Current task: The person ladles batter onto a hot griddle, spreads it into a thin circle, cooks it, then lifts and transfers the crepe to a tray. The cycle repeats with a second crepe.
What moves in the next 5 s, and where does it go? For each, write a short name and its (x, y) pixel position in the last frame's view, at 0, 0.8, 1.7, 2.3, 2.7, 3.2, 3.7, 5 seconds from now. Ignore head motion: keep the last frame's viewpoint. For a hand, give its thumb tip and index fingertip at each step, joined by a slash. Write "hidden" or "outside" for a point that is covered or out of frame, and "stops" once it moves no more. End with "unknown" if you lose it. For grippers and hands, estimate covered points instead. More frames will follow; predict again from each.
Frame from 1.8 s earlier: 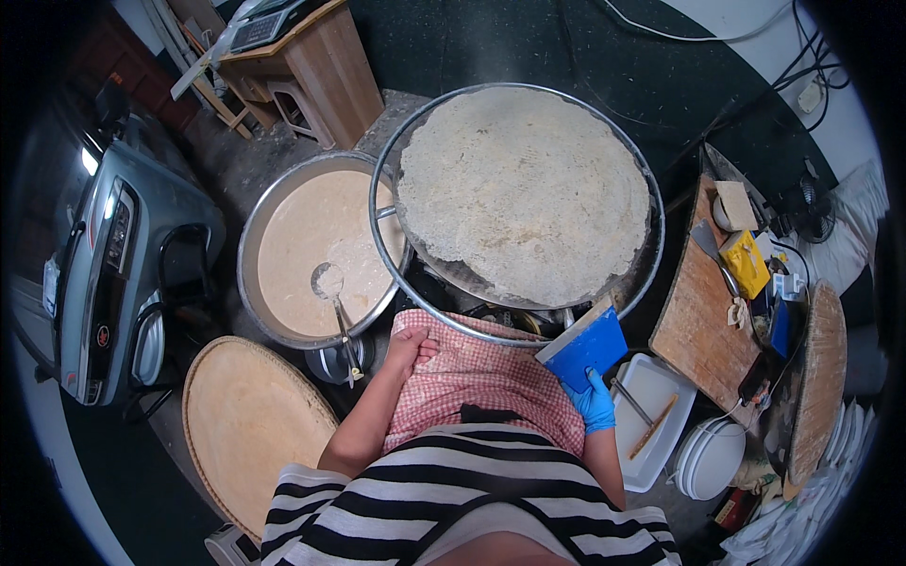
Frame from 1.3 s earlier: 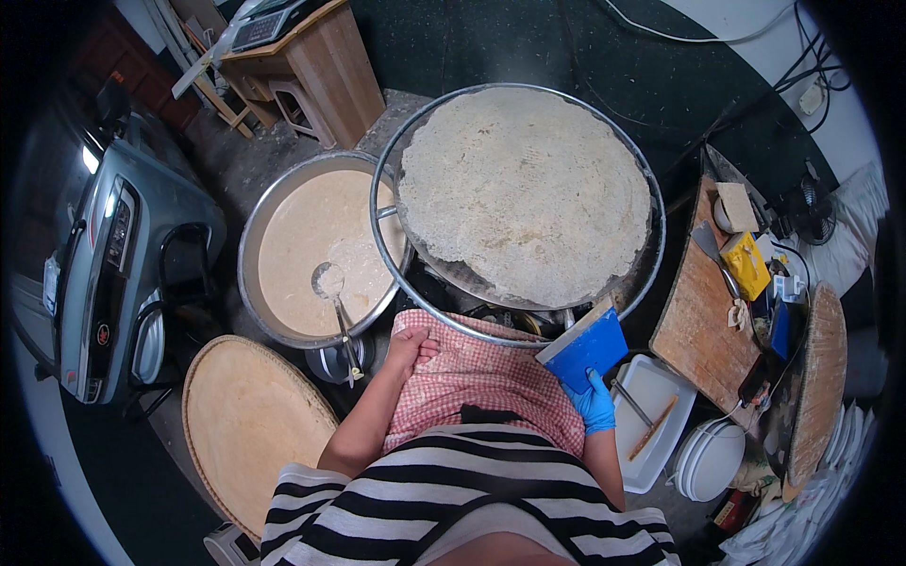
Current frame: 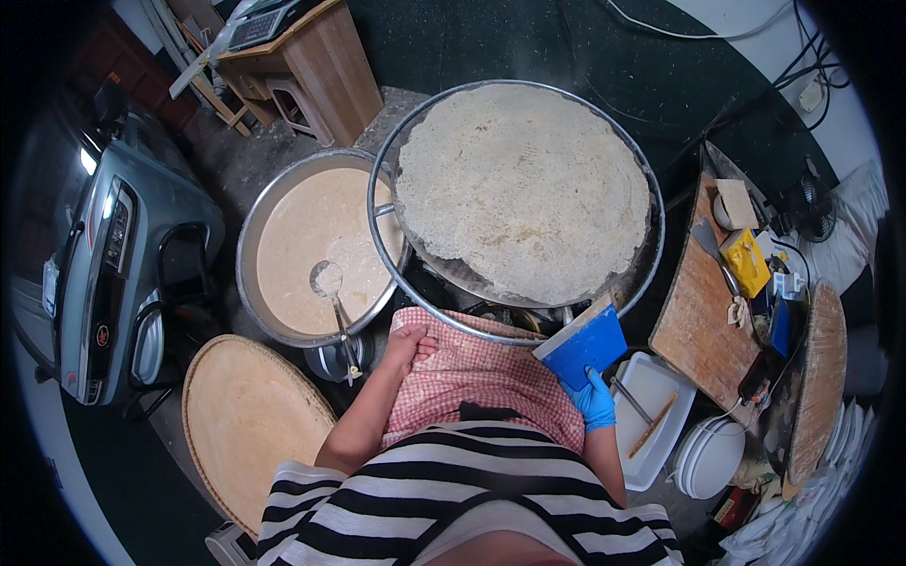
blue plastic scraper: (582, 344) (583, 343) (585, 343) (590, 317) (585, 160) (530, 142) (532, 185) (530, 134)
left hand: (424, 327)/(428, 330) (424, 327)/(429, 330) (424, 327)/(430, 329) (427, 328)/(431, 333) (425, 333)/(430, 336) (424, 335)/(430, 338) (427, 332)/(432, 335) (442, 313)/(444, 315)
right hand: (589, 369)/(590, 349) (587, 369)/(591, 348) (583, 374)/(591, 348) (594, 345)/(592, 324) (607, 184)/(597, 164) (553, 158)/(541, 144) (538, 199)/(529, 187) (552, 148)/(539, 139)

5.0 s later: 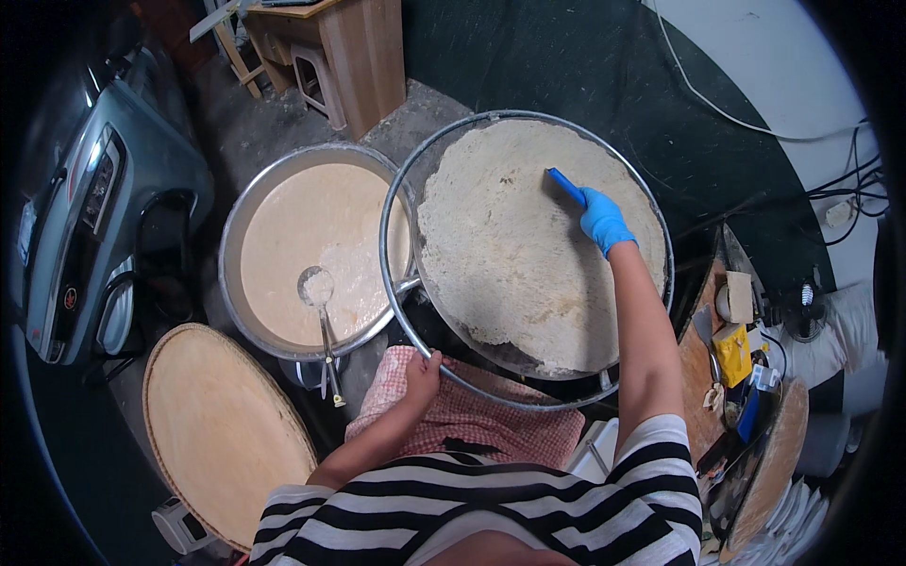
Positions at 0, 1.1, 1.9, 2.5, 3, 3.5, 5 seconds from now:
blue plastic scraper: (569, 188) (567, 254) (548, 324) (478, 363) (429, 294) (433, 272) (448, 229)
large thin crepe: (535, 243) (542, 247) (546, 239) (543, 239) (537, 243) (544, 238) (558, 229)
left hand: (437, 352)/(438, 353) (414, 320)/(417, 326) (416, 309)/(418, 316) (495, 379)/(498, 379) (408, 294)/(415, 304) (434, 320)/(436, 330) (466, 366)/(469, 372)
right hand: (589, 210)/(577, 195) (592, 277)/(582, 252) (552, 343)/(547, 324) (507, 378)/(494, 355) (456, 314)/(448, 295) (456, 288)/(454, 278) (469, 246)/(469, 242)

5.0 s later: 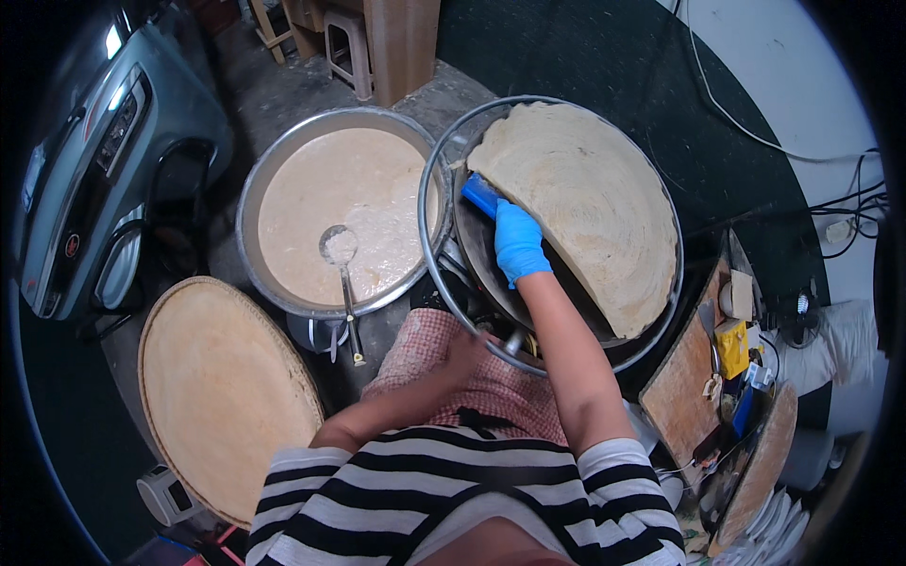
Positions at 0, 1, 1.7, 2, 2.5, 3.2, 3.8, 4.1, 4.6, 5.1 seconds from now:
blue plastic scraper: (484, 197) (552, 176) (568, 234) (574, 260) (549, 270) (549, 325) (629, 378) (641, 389) (669, 342) (655, 307)
large thin crepe: (583, 209) (620, 201) (630, 206) (608, 194) (575, 179) (527, 199) (537, 255) (591, 316) (402, 301) (198, 375)
left hand: (487, 333)/(488, 340) (429, 337)/(436, 345) (430, 337)/(437, 342) (451, 310)/(452, 305) (453, 228)/(449, 203) (405, 233)/(408, 197) (497, 346)/(496, 340) (634, 314)/(642, 290) (270, 236)/(274, 215) (218, 453)/(216, 444)
right hand: (504, 214)/(502, 211) (568, 179)/(570, 178) (601, 221)/(609, 212) (581, 267)/(587, 251) (558, 285)/(560, 264) (562, 340)/(566, 318) (624, 405)/(637, 386) (626, 405)/(640, 391) (642, 353)/(650, 339) (646, 329)/(650, 317)

